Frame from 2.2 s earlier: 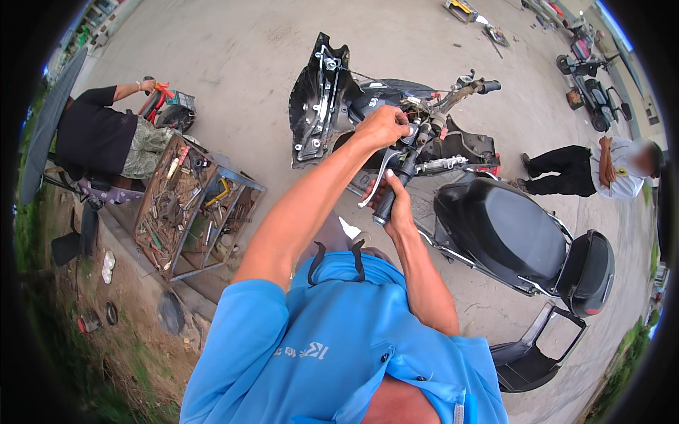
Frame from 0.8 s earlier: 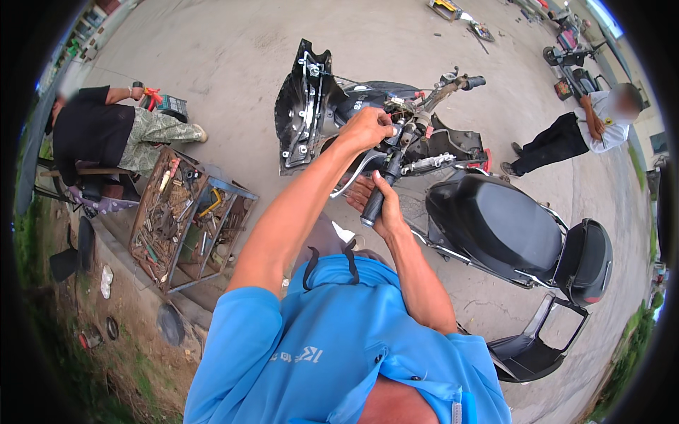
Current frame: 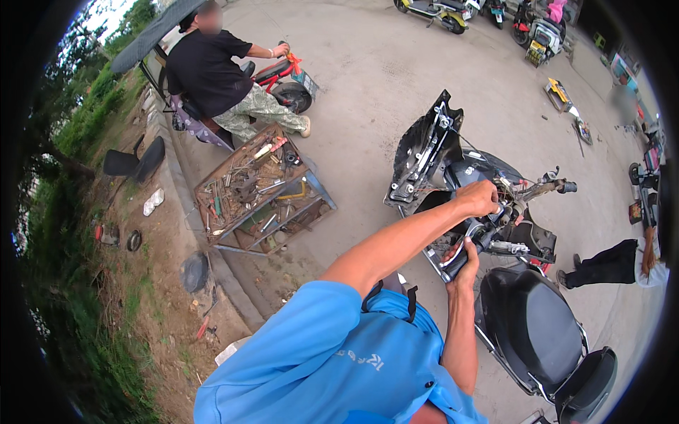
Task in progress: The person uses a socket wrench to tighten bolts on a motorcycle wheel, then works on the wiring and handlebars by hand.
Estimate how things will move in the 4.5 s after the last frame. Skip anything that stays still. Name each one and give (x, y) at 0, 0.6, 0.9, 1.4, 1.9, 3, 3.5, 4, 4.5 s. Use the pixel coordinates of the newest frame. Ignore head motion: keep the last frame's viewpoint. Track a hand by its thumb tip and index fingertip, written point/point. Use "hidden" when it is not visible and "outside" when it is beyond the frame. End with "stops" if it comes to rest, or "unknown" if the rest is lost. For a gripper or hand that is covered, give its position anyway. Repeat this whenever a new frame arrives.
silver brake lever: (458, 247) (459, 240) (450, 235) stops
right hand: (468, 238)/(459, 246) (466, 240)/(454, 249) (477, 240)/(449, 233) (470, 237)/(446, 233) (467, 237)/(445, 236) (473, 235)/(446, 234) (468, 235)/(445, 236) (467, 236)/(443, 235) (480, 239)/(453, 237)

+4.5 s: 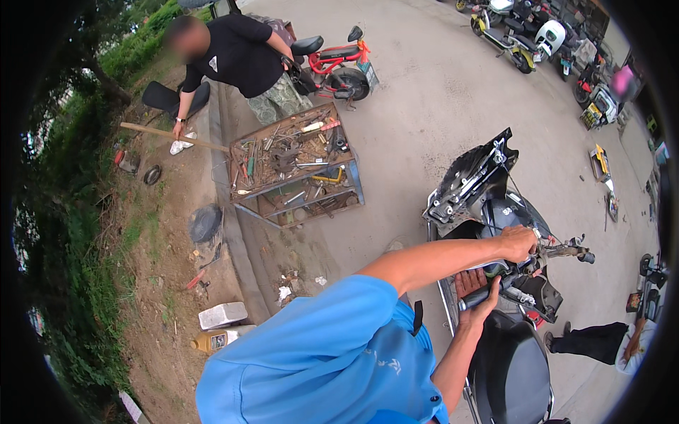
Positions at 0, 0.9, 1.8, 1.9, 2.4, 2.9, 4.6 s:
left hand: (522, 256)/(529, 253) (524, 231)/(524, 229) (525, 242)/(525, 240) (525, 240)/(526, 238) (522, 255)/(526, 243) (526, 263)/(526, 251) (527, 266)/(528, 254)
right hand: (501, 278)/(477, 267) (488, 270)/(470, 259) (487, 271)/(469, 259) (487, 271)/(469, 259) (494, 277)/(473, 265) (499, 277)/(482, 277) (504, 279)/(479, 269)

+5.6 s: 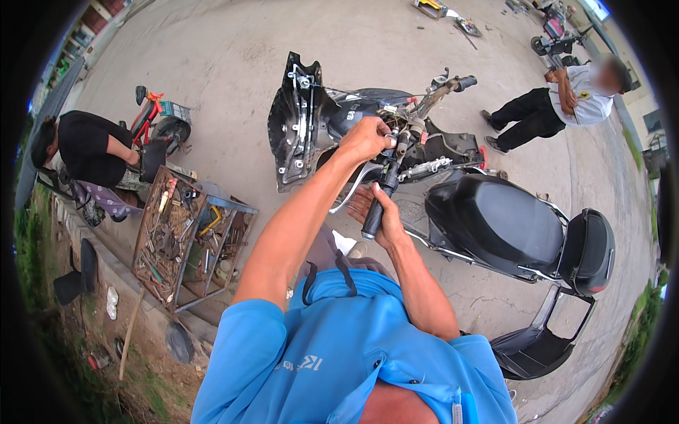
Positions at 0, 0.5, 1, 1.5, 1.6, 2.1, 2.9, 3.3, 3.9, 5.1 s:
silver brake lever: (354, 185) (354, 185) (354, 185) (360, 193) (371, 195) (372, 196) (368, 198) (363, 194) (370, 191) (348, 185)
left hand: (390, 143)/(383, 136) (392, 143)/(385, 135) (401, 146)/(392, 135) (407, 141)/(399, 132) unknown
right hand: (378, 182)/(356, 189) (376, 180)/(353, 191) (386, 179)/(358, 190) (391, 175)/(362, 186) (391, 176)/(373, 189) (390, 177)/(374, 189) (390, 179)/(376, 191) (379, 183)/(361, 194) (371, 188)/(369, 202) (375, 181)/(355, 191)

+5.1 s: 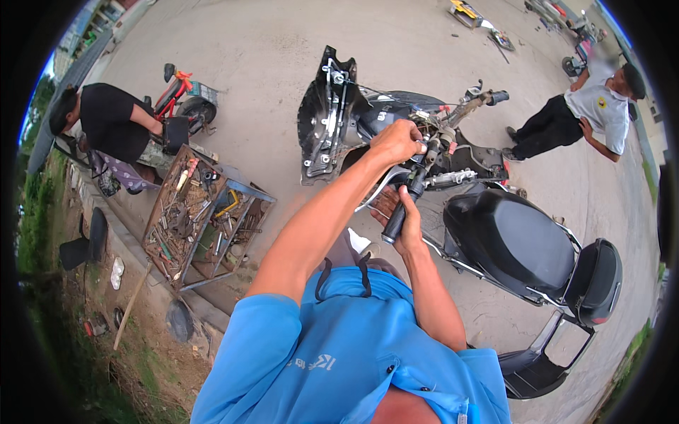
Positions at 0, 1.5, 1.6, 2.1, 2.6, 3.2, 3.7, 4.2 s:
silver brake lever: (380, 185) (384, 197) (397, 203) (397, 202) (393, 197) (391, 182) (391, 182) (396, 179)
left hand: (423, 150)/(415, 143) (440, 153)/(433, 143) (439, 153)/(433, 142) (440, 154)/(434, 144) (427, 152)/(420, 143) (409, 143)/(399, 135) (392, 198)/(381, 176) (420, 232)/(376, 187)
right hand: (406, 187)/(384, 192) (417, 184)/(395, 193) (414, 185)/(404, 200) (414, 186)/(399, 196) (404, 189)/(391, 200) (423, 169)/(434, 150) (434, 168)/(437, 156) (430, 172)/(432, 155)

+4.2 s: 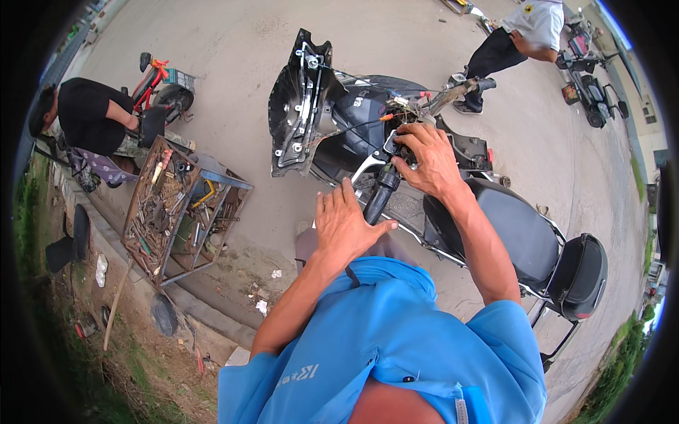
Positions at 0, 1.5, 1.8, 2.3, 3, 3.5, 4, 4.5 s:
silver brake lever: (359, 173) (360, 181) (365, 186) (360, 184) (365, 182) (369, 184) (369, 184) (362, 177)
left hand: (392, 225)/(343, 179) (364, 191)/(338, 190) (369, 203)/(349, 201) (375, 196)/(346, 190) (378, 198)/(355, 190) (374, 197)/(358, 197) (370, 204)/(353, 201) (370, 201)/(336, 182)
right hand: (400, 160)/(401, 142) (385, 153)/(392, 135) (379, 151)/(387, 135) (387, 143)/(393, 129) (387, 142)/(393, 130) (390, 144)/(396, 130) (384, 152)/(393, 137) (383, 149)/(393, 129)

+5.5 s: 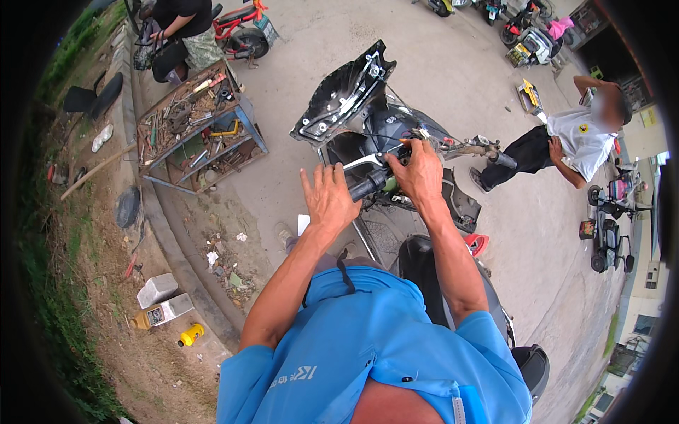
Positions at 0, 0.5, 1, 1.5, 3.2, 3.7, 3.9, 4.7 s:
left hand: (356, 199)/(338, 165) (357, 199)/(339, 165) (359, 199)/(340, 165) (358, 199)/(339, 165) (356, 200)/(338, 165) (356, 205)/(343, 188) (354, 192)/(339, 177) (355, 203)/(339, 182)
right hand: (391, 158)/(410, 146) (392, 157)/(412, 145) (394, 156)/(414, 144) (411, 138)/(417, 138) (403, 148)/(406, 145) (402, 149)/(402, 145) (401, 147)/(402, 144) (399, 152)/(401, 146)

